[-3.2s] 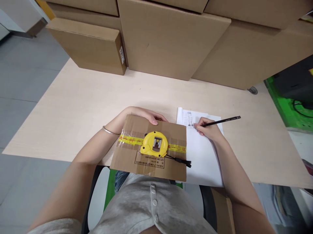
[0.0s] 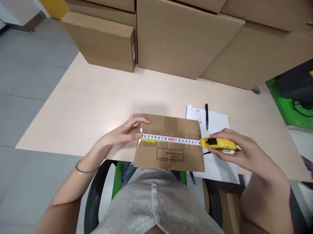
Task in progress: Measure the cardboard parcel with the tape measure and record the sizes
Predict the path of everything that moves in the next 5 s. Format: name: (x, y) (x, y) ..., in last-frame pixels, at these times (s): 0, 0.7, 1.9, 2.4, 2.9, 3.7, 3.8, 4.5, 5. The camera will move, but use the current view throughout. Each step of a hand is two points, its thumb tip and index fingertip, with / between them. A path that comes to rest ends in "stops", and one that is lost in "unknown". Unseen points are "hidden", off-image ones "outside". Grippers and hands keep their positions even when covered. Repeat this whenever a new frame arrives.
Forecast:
small cardboard parcel with yellow tape: (170, 142) (171, 142) (185, 128) (190, 130) (184, 133) (190, 127) (189, 127) (183, 132) (183, 141)
yellow tape measure: (219, 144) hidden (272, 127) (219, 120) (167, 119) (244, 129) (244, 127) (231, 108) (206, 105)
left hand: (141, 135)/(149, 124) (140, 134)/(148, 124) (150, 137)/(148, 106) (147, 149)/(158, 116) (144, 118)/(156, 111) (153, 120)/(156, 112) (153, 120)/(155, 112) (151, 151)/(160, 129) (168, 127)/(167, 92)

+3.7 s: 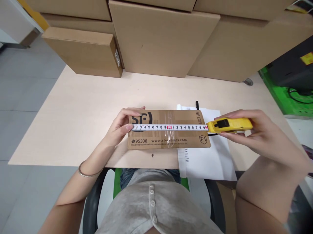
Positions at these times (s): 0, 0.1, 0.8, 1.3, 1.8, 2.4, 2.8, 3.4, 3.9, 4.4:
small cardboard parcel with yellow tape: (169, 129) (169, 129) (162, 136) (164, 144) (164, 143) (166, 142) (165, 143) (136, 129) (152, 150) (157, 140)
yellow tape measure: (230, 125) (229, 124) (212, 106) (186, 106) (178, 108) (201, 108) (201, 108) (202, 115) (162, 146) (158, 133)
left hand: (133, 126)/(137, 117) (133, 126)/(137, 117) (131, 158)/(138, 135) (149, 132)/(144, 96) (149, 125)/(154, 106) (150, 112)/(153, 107) (150, 124)/(154, 106) (122, 110)/(131, 98) (157, 125)/(168, 125) (161, 118)/(167, 121)
right hand: (222, 133)/(224, 118) (222, 132)/(224, 117) (198, 120)/(211, 95) (176, 117)/(179, 93) (168, 119)/(163, 99) (193, 119)/(194, 99) (191, 122)/(195, 100) (194, 126)/(199, 98) (153, 160)/(157, 136) (184, 111)/(186, 112)

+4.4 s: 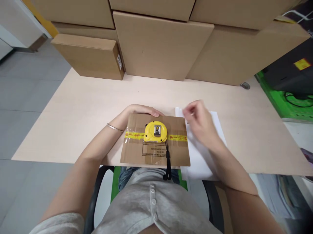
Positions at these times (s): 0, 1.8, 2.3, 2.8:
right hand: (181, 111)/(183, 112) (186, 122)/(195, 125) (186, 123)/(194, 126) (188, 124)/(196, 126)

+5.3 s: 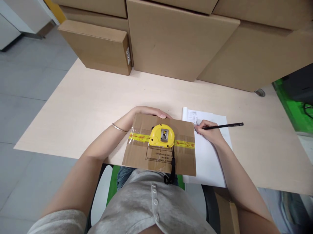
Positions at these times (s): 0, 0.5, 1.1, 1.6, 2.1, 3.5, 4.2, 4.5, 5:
yellow tape measure: (162, 136) (162, 136) (162, 136) (163, 136) (150, 132) (166, 138) (219, 141) (214, 142) (195, 136)
black pen: (222, 126) (222, 125) (200, 118) (195, 120) stops
right hand: (194, 127)/(201, 131) (194, 127)/(202, 131) (195, 123)/(205, 133) (163, 138)/(164, 124) (142, 144)/(140, 122) (165, 145)/(157, 133) (215, 149)/(210, 136) (210, 148)/(206, 136) (194, 145)/(189, 135)

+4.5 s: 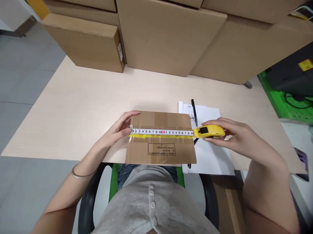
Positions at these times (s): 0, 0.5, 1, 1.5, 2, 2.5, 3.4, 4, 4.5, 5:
small cardboard parcel with yellow tape: (161, 138) (162, 137) (162, 138) (173, 126) (169, 130) (171, 124) (166, 125) (165, 133) (169, 137) (169, 136)
yellow tape measure: (209, 131) (191, 127) (210, 119) (244, 111) (146, 119) (231, 120) (217, 108) (179, 95) (192, 107) (210, 111)
left hand: (130, 129)/(137, 113) (129, 134)/(138, 114) (129, 123)/(138, 109) (134, 150)/(145, 114) (129, 115)/(141, 108) (135, 120)/(140, 107) (135, 152)/(137, 116) (154, 132)/(156, 85) (156, 107)/(164, 101) (160, 108)/(163, 101)
right hand: (206, 138)/(201, 127) (191, 135)/(186, 125) (211, 117)/(204, 116) (226, 119)/(243, 91) (142, 125)/(127, 119) (223, 128)/(219, 115) (207, 119)/(211, 100) (168, 107)/(172, 86) (185, 117)/(182, 99) (200, 120)/(202, 102)

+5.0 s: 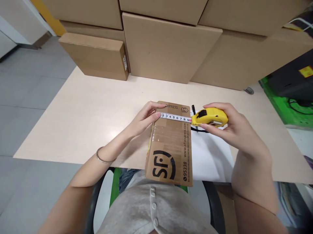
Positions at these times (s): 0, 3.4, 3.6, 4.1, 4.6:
small cardboard parcel with yellow tape: (170, 142) (162, 141) stops
yellow tape measure: (210, 118) (166, 135) stops
black pen: (195, 114) (219, 126) stops
left hand: (161, 114)/(164, 108) (165, 121)/(177, 121) (167, 120)/(178, 122) (164, 121)/(176, 122) (164, 120)/(175, 120)
right hand: (200, 126)/(201, 108) (191, 126)/(200, 128) stops

